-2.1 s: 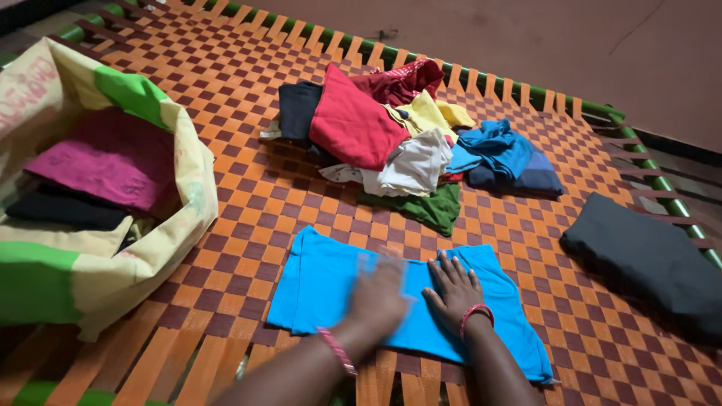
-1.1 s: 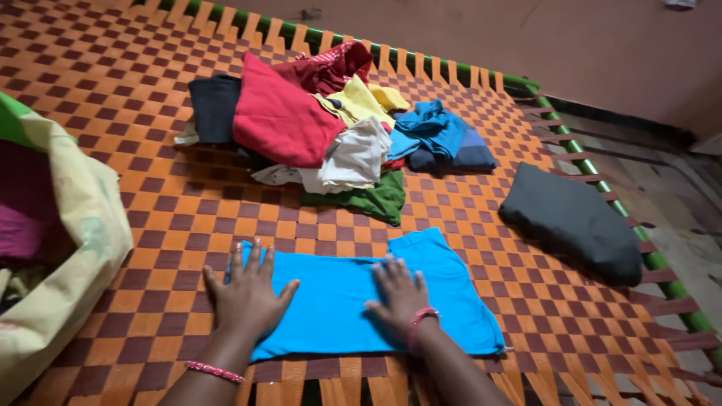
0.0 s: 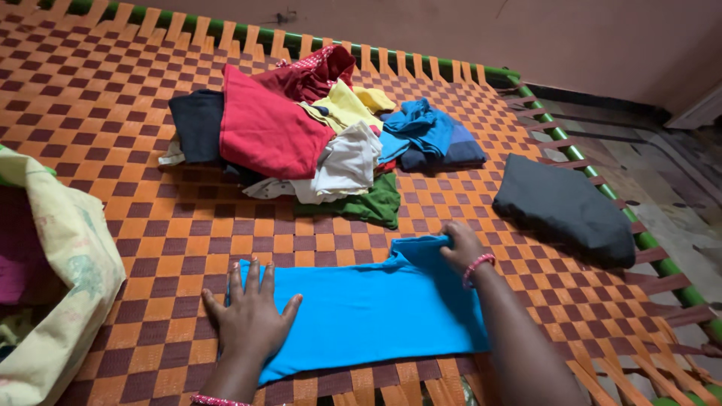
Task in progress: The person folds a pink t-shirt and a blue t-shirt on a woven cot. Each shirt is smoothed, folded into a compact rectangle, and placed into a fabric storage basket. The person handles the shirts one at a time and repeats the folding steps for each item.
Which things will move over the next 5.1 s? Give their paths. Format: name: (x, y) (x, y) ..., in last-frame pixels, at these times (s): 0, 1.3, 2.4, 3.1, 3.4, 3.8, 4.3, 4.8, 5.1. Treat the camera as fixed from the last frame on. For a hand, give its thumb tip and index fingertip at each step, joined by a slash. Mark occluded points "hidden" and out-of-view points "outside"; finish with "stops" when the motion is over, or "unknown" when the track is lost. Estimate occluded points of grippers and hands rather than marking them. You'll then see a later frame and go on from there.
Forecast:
bright blue t-shirt: (367, 312) (341, 319) (349, 318) (346, 319) (343, 314) (345, 313) (345, 316) (364, 311) (325, 317)
left hand: (296, 296)/(266, 267) (404, 320)/(388, 275) (404, 324)/(402, 289) (403, 324)/(402, 287) (403, 327)/(400, 288) (403, 325)/(400, 286) (393, 322)/(392, 286) (277, 278)/(255, 249) (308, 275)/(309, 259)
right hand: (443, 247)/(442, 236) (452, 306)/(455, 305) (413, 305)/(426, 268) (410, 304)/(421, 262) (416, 299)/(427, 262) (408, 298)/(419, 262) (448, 286)/(470, 265) (456, 279)/(469, 254) (361, 276)/(360, 221)

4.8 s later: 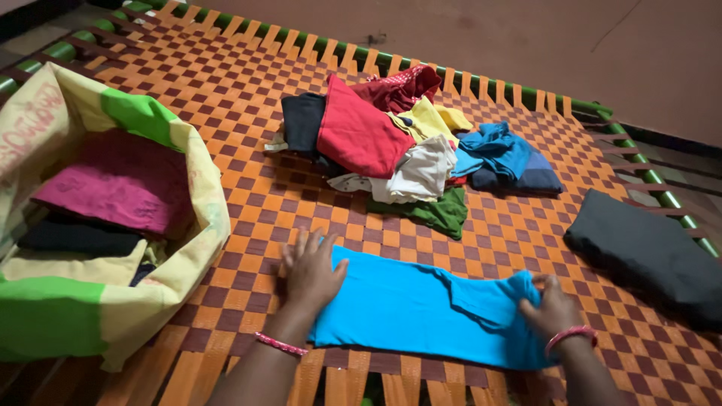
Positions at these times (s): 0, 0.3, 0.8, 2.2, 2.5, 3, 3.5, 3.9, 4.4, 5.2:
bright blue t-shirt: (420, 309) (385, 303) (355, 298) (352, 298) (350, 296) (336, 297) (349, 296) (354, 297) (358, 291) (290, 236)
left hand: (347, 260)/(333, 231) (378, 260)/(378, 249) (322, 282)/(314, 238) (367, 292)/(351, 251) (338, 263)/(313, 237) (382, 299)/(380, 264) (318, 255)/(300, 231) (365, 297)/(357, 263) (375, 308)/(363, 258) (232, 228)/(278, 210)
right hand: (518, 300)/(535, 279) (424, 273)/(432, 222) (408, 270)/(399, 256) (366, 321)/(372, 269) (366, 316)/(373, 267) (377, 311)/(382, 265) (376, 310)/(383, 265) (391, 299)/(417, 253) (408, 283)/(422, 249) (430, 249)/(440, 235)

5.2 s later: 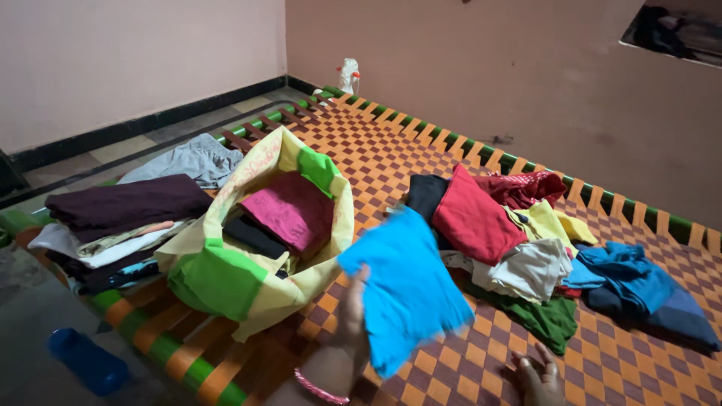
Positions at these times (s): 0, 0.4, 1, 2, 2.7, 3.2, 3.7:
bright blue t-shirt: (404, 288) (265, 155) (282, 200) (276, 203) (279, 203) (268, 207) (273, 206)
left hand: (364, 265)/(399, 263) (313, 178)/(289, 147) (316, 197)/(311, 164) (323, 197)/(324, 197) (331, 187)/(331, 177) (312, 190)/(304, 184) (331, 211)/(321, 198)
right hand: (525, 356)/(539, 347) (514, 356)/(530, 339) (506, 354)/(521, 331) (505, 355)/(511, 341) (509, 356)/(511, 344) (504, 357)/(508, 342) (502, 357)/(505, 342)

